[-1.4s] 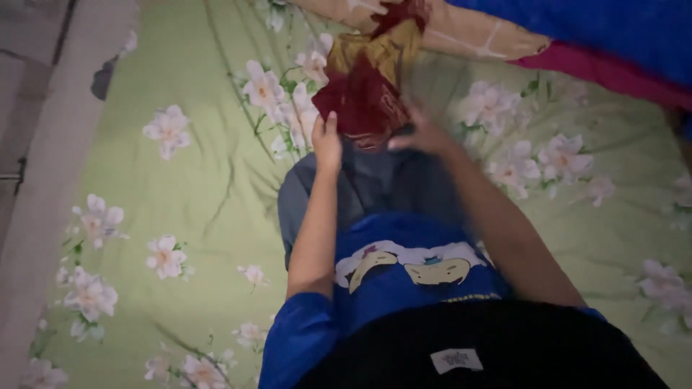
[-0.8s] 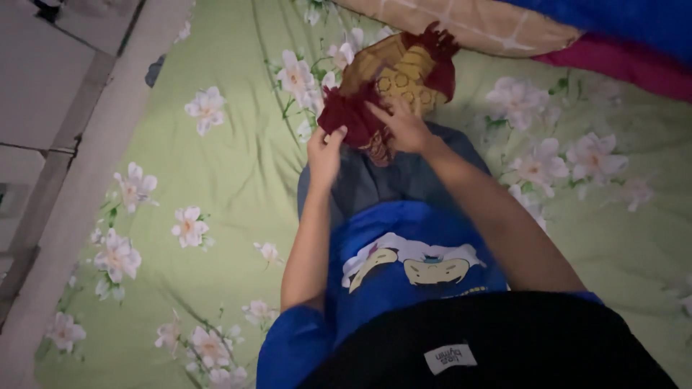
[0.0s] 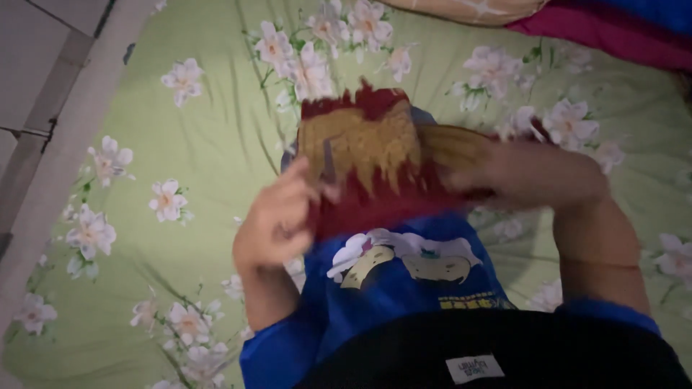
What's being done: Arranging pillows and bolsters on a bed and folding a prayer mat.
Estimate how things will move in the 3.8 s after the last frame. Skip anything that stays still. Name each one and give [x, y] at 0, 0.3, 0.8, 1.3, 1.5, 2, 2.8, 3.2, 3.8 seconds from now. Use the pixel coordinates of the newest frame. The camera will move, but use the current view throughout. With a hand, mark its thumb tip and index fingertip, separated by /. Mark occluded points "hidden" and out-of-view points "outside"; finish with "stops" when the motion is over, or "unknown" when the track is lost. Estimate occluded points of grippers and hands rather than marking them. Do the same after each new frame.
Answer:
red and gold fringed prayer mat: [384, 162] [385, 197] [380, 180] [383, 176] [386, 175] [375, 47] [377, 156] [377, 145] [389, 123]
left hand: [308, 228]/[286, 226] [314, 307]/[281, 276] [325, 152]/[311, 137] [321, 146]/[320, 140] [316, 132]/[319, 138] [282, 82]/[276, 68] [322, 133]/[293, 108] [346, 150]/[327, 132] [337, 95]/[338, 74]
right hand: [461, 208]/[447, 188] [494, 239]/[489, 225] [399, 146]/[396, 130] [423, 133]/[435, 125] [428, 124]/[433, 128] [481, 48]/[483, 34] [418, 116]/[434, 80] [411, 137]/[423, 116] [437, 99]/[442, 84]

